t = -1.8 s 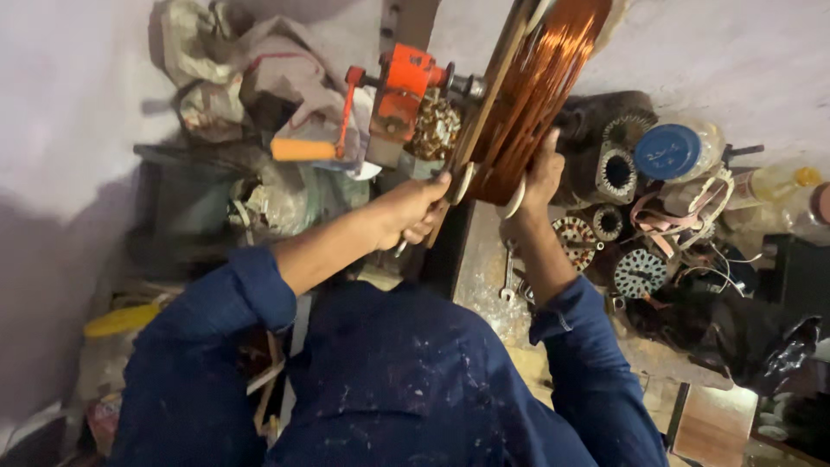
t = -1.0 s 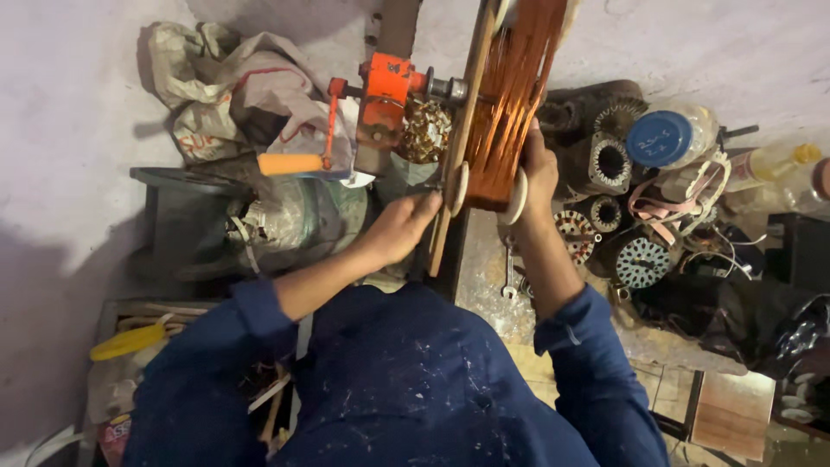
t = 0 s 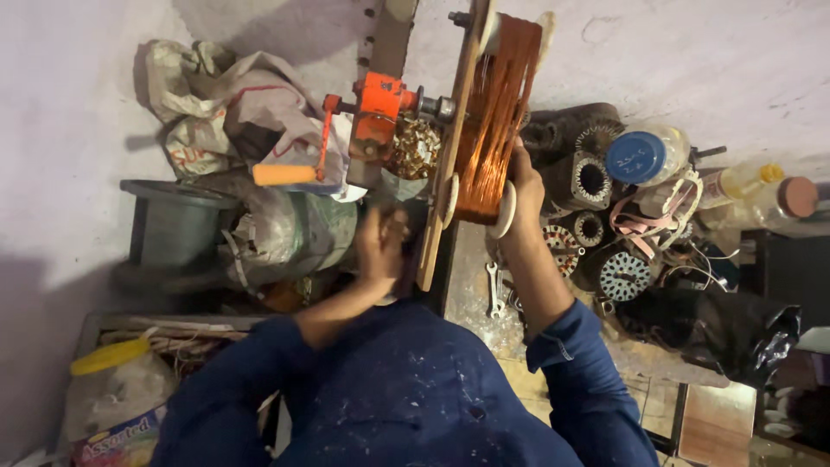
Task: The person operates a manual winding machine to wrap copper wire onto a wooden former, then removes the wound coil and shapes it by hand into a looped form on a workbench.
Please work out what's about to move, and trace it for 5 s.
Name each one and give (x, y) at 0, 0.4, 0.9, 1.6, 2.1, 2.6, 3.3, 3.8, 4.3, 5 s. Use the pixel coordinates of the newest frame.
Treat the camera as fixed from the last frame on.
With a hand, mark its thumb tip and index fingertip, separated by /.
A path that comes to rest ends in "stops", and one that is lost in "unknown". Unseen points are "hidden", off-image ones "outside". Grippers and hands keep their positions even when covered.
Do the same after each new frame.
thin copper wire coil: (486, 119) (486, 119) (486, 119) (486, 119) (486, 119) (492, 114) (515, 106) (558, 73) (601, 132) (713, 268)
thick copper wire coil bundle: (504, 122) (504, 122) (504, 122) (504, 122) (504, 122) (511, 114) (533, 107) (574, 72) (637, 145) (749, 283)
wooden winding former with two white spools: (458, 114) (460, 113) (459, 115) (461, 114) (460, 116) (461, 114) (462, 112) (465, 108) (467, 107) (560, 150)
left hand: (411, 218)/(409, 214) (432, 201)/(428, 185) (435, 181)/(426, 187) (433, 168)/(424, 172) (439, 197)/(424, 184) (457, 203)/(437, 187) (457, 168)/(437, 149) (460, 171)/(440, 151) (449, 199)/(419, 170) (496, 266)/(491, 222)
right hand: (523, 145)/(499, 143) (523, 145)/(502, 136) (523, 143)/(498, 142) (524, 143)/(498, 145) (527, 147)/(497, 150) (467, 169)/(465, 168) (530, 172)/(521, 169) (604, 96)/(587, 103) (612, 167)/(601, 164) (658, 319)/(651, 305)

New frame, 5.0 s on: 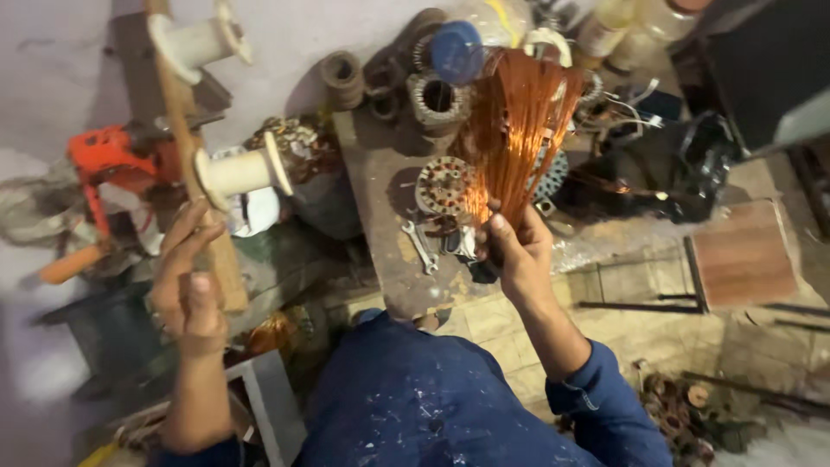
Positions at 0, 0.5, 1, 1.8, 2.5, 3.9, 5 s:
thin copper wire coil: (499, 143) (471, 231) (444, 331) (697, 362) outside outside outside
thick copper wire coil bundle: (532, 140) (498, 244) (469, 348) (727, 386) outside outside outside
wooden winding former with two white spools: (185, 130) (131, 190) (131, 190) hidden hidden hidden hidden
left hand: (200, 272)/(211, 224) (207, 357)/(190, 326) (441, 415)/(461, 373) (700, 410)/(703, 401) outside outside outside
right hand: (497, 217)/(492, 204) (456, 307)/(457, 287) (434, 407)/(436, 386) (669, 420)/(666, 401) outside outside outside

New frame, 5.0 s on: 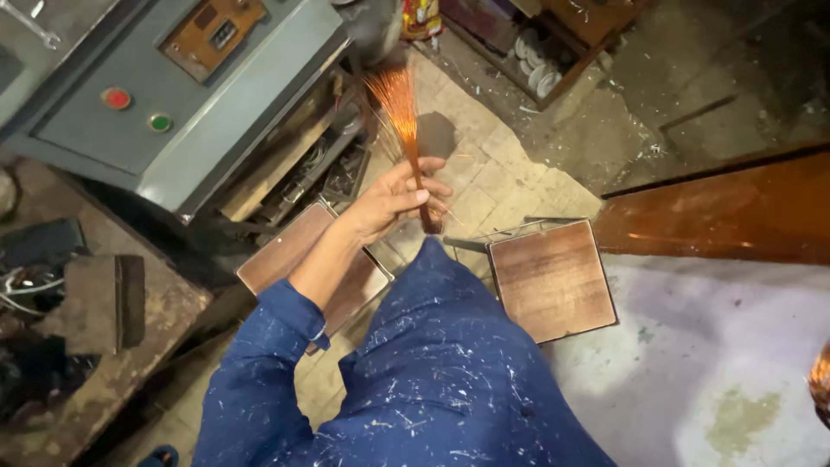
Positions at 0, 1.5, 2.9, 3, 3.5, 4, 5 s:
thin copper wire coil: (409, 143) outside outside outside outside outside outside
thick copper wire coil bundle: (821, 383) outside outside stops
left hand: (423, 194)/(437, 165) outside outside outside outside outside outside

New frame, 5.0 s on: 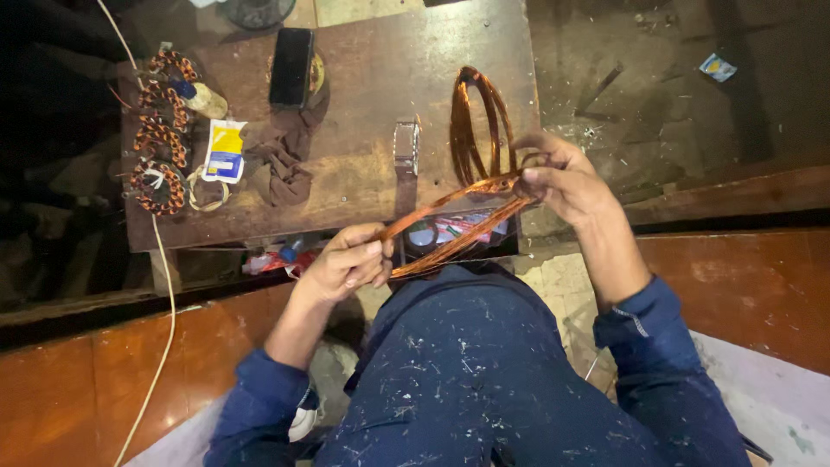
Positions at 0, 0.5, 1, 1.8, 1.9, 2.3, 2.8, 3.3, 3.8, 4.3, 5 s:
thin copper wire coil: (447, 223) (443, 223) (396, 250) (326, 311) (328, 315) (324, 315) (311, 335) (296, 335) (309, 263) (355, 195) (314, 157)
left hand: (377, 244)/(385, 253) (343, 230)/(360, 242) (289, 264)/(312, 252) (224, 343)/(242, 319) (223, 347)/(243, 324) (220, 349)/(241, 324) (202, 373)/(225, 346) (185, 385)/(208, 357) (202, 318)/(216, 294) (267, 248)/(288, 246) (257, 227)/(279, 216)
right hand: (528, 174)/(516, 147) (567, 167)/(515, 135) (469, 222)/(457, 181) (467, 140)/(468, 151) (460, 156)/(443, 182) (446, 218)/(437, 213) (451, 202)/(449, 184) (439, 162)/(435, 143) (408, 223)/(373, 190) (414, 156)/(404, 150) (397, 230)/(386, 222)

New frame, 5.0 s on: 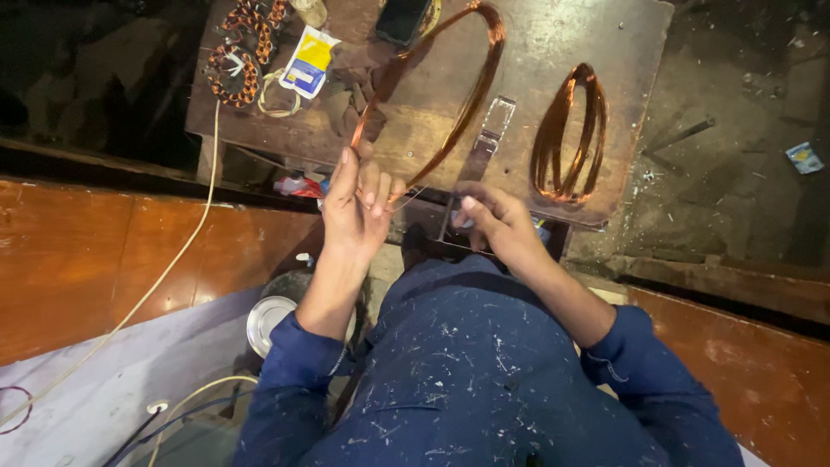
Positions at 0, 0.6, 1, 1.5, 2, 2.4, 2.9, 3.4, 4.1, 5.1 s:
thin copper wire coil: (425, 101) (397, 79) (425, 88) (388, 97) (416, 88) (464, 147) (450, 168) (457, 139) (436, 127) (485, 211)
left hand: (343, 152)/(368, 149) (385, 155)/(399, 140) (425, 168)/(426, 158) (366, 165)/(377, 158) (358, 167)/(377, 168) (375, 197)/(398, 203) (397, 215)/(413, 217) (380, 216)/(399, 210) (359, 173)/(385, 179) (384, 208)/(407, 226)
right hand: (469, 205)/(457, 193) (456, 220)/(452, 193) (480, 230)/(476, 216) (548, 236)/(542, 203) (581, 222)/(582, 191) (565, 173)/(572, 150) (442, 141)/(448, 110) (424, 236)/(419, 235) (414, 266)/(394, 246) (477, 138)/(476, 132)

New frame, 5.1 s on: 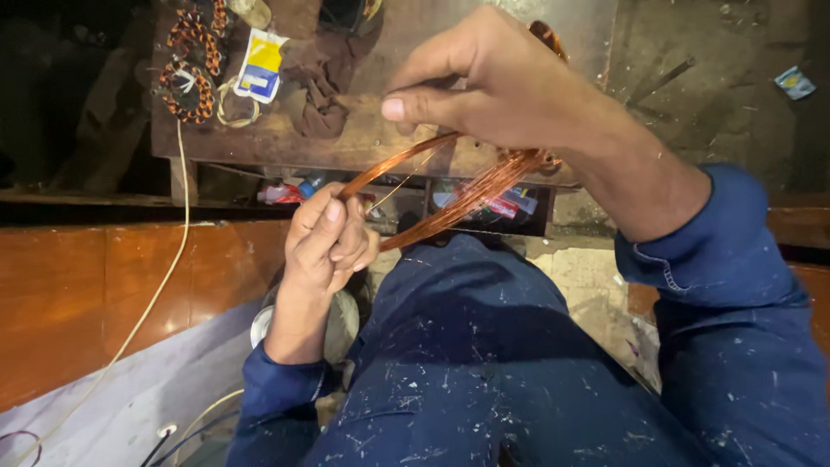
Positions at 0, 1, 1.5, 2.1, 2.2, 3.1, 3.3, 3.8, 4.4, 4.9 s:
thin copper wire coil: (434, 188) (444, 193) (446, 186) (445, 187) (442, 184) (420, 188) (431, 207) (455, 211) (445, 217) (442, 211)
left hand: (329, 202)/(358, 217) (344, 193)/(368, 212) (346, 191)/(370, 207) (339, 189)/(361, 210) (331, 190)/(355, 210) (324, 183)/(331, 197) (346, 208)/(370, 208) (360, 205)/(370, 227) (360, 208)/(370, 233) (377, 193)/(388, 220)
right hand: (394, 113)/(396, 107) (410, 141)/(406, 130) (418, 111)/(419, 102) (428, 137)/(411, 76) (464, 169)/(440, 85) (538, 150)/(521, 111) (543, 163)/(519, 137) (540, 172)/(517, 142) (517, 188)/(508, 174) (446, 175)/(440, 158)

